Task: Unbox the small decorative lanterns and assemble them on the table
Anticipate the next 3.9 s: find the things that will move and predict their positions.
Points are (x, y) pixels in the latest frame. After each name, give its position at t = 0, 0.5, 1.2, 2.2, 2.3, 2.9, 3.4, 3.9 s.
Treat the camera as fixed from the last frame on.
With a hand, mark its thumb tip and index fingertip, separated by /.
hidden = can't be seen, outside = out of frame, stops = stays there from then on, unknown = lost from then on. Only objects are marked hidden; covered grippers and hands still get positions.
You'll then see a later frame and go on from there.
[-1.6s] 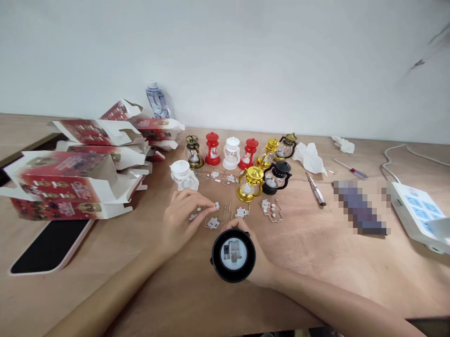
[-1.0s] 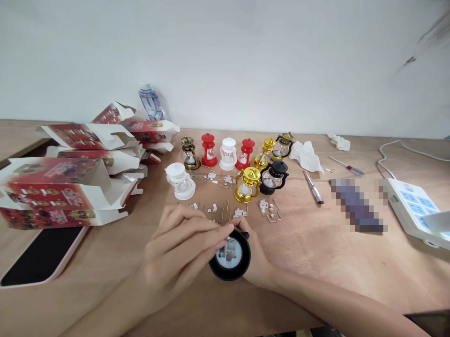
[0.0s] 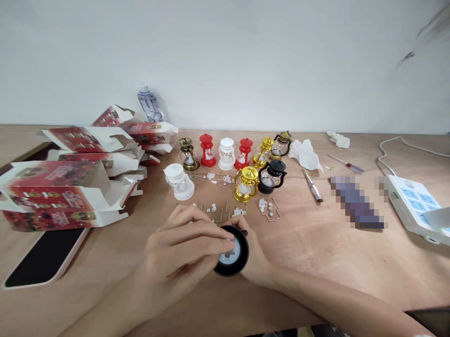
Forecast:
black lantern: (229, 250) (229, 249) (230, 249) (234, 239) stops
left hand: (221, 244)/(236, 245) (221, 247)/(237, 252) (224, 246)/(234, 242) (212, 208)/(210, 210) (209, 206)/(210, 207) (227, 235)/(234, 236) (205, 206)/(210, 208) (207, 209)/(207, 210)
right hand: (218, 249)/(229, 234) (219, 249)/(231, 235) (222, 248)/(234, 231) (226, 236)/(236, 224) stops

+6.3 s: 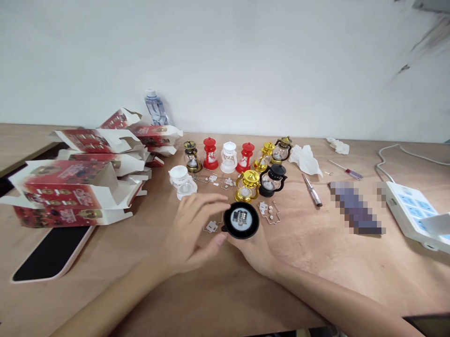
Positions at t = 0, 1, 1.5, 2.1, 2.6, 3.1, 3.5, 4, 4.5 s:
black lantern: (241, 220) (242, 217) (233, 231) (231, 229) (230, 229) (233, 223) (231, 228) stops
white battery cover: (211, 227) (211, 210) (212, 210) (219, 222) (222, 230) (227, 227) (224, 226) (229, 230) (229, 227)
silver button battery: (242, 216) (244, 212) (234, 227) (233, 224) (232, 224) (234, 219) (233, 224) hidden hidden
left hand: (219, 228)/(230, 209) (214, 211)/(216, 211) (211, 210)/(212, 206) (219, 227)/(215, 230) (227, 241)/(220, 236) (221, 240)/(231, 233) (216, 238)/(225, 233) (215, 242)/(227, 233) (222, 232)/(228, 232)

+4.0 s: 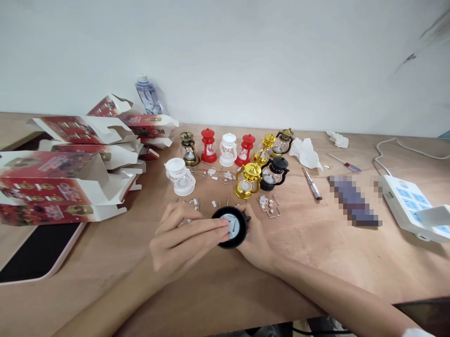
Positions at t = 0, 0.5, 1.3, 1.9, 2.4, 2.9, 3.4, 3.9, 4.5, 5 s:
black lantern: (230, 227) (230, 224) (231, 220) (229, 223) (246, 208) (239, 216) (237, 219) (237, 220) (231, 222) (231, 227)
white battery cover: (231, 226) (231, 222) (230, 218) (229, 221) (247, 206) (239, 215) (238, 217) (237, 218) (230, 221) (227, 229)
small white plastic tab: (214, 203) (214, 203) hidden hidden hidden hidden hidden hidden (219, 216) hidden
left hand: (216, 239)/(230, 229) (224, 228)/(230, 229) (227, 232)/(226, 219) (227, 230)/(222, 220) (212, 204)/(215, 201) (213, 203)/(213, 207) (212, 204)/(213, 206) (210, 205)/(209, 207) (216, 214)/(213, 219) (213, 227)/(226, 225)
right hand: (222, 234)/(234, 219) (223, 234)/(234, 218) (220, 235)/(232, 213) (221, 232)/(231, 215) (224, 224)/(237, 208) (223, 229)/(235, 206) (224, 231)/(235, 209) (224, 231)/(235, 211) (223, 232)/(235, 216) (232, 227)/(240, 214)

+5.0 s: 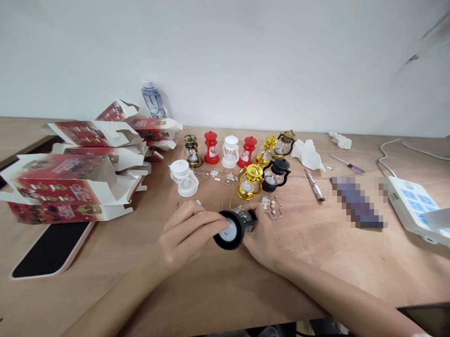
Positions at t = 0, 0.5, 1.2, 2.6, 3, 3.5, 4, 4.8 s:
black lantern: (233, 227) (234, 224) (231, 225) (230, 221) (230, 222) (241, 218) (248, 222) (241, 225)
white battery cover: (229, 229) (228, 225) (223, 228) (221, 222) (219, 223) hidden hidden hidden
left hand: (216, 227)/(229, 224) (214, 226)/(227, 223) (212, 220)/(226, 219) (216, 216)/(221, 219) (215, 217)/(221, 221) (216, 212)/(210, 213) (232, 232)/(228, 228) (215, 225)/(210, 227)
right hand: (235, 227)/(242, 215) (238, 225)/(243, 213) (237, 225)/(241, 215) (235, 224)/(242, 215) (236, 223)/(241, 216) (241, 241)/(261, 211) (258, 222)/(255, 193) (235, 232)/(241, 209)

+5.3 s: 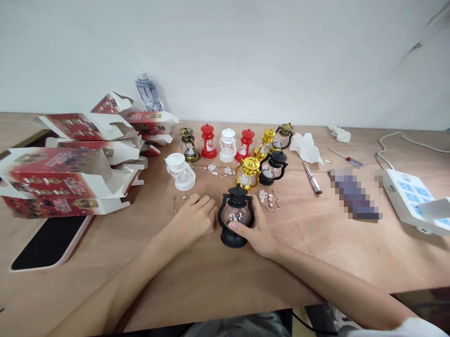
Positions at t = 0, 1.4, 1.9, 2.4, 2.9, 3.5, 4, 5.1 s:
black lantern: (236, 216) (228, 230) (229, 235) (229, 235) (229, 237) stops
left hand: (211, 216)/(209, 217) (214, 193)/(215, 198) (213, 195)/(214, 202) (215, 196)/(215, 202) (215, 198)/(215, 204) (213, 197)/(215, 202) (214, 201)/(215, 206) (214, 197)/(216, 201)
right hand: (228, 223)/(236, 200) (220, 244)/(221, 216) (225, 255)/(223, 223) (228, 252)/(224, 223) (225, 256)/(222, 223) (227, 255)/(222, 223) (227, 261)/(223, 227) (229, 259)/(222, 227)

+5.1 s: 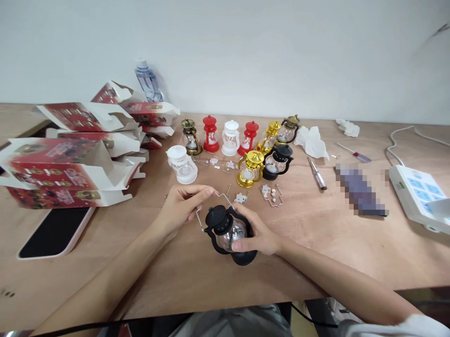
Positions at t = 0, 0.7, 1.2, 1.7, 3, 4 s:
bent wire handle: (212, 198) (211, 196) (211, 196) (211, 196) (216, 207) hidden
left hand: (216, 190)/(218, 195) (215, 191)/(215, 195) (213, 189)/(213, 194) (214, 188)/(214, 195) (77, 228)/(62, 223) (80, 167)/(72, 154)
right hand: (232, 253)/(224, 221) (233, 253)/(225, 224) (225, 240)/(220, 212) (227, 243)/(219, 218) (234, 239)/(220, 208) (236, 238)/(222, 203)

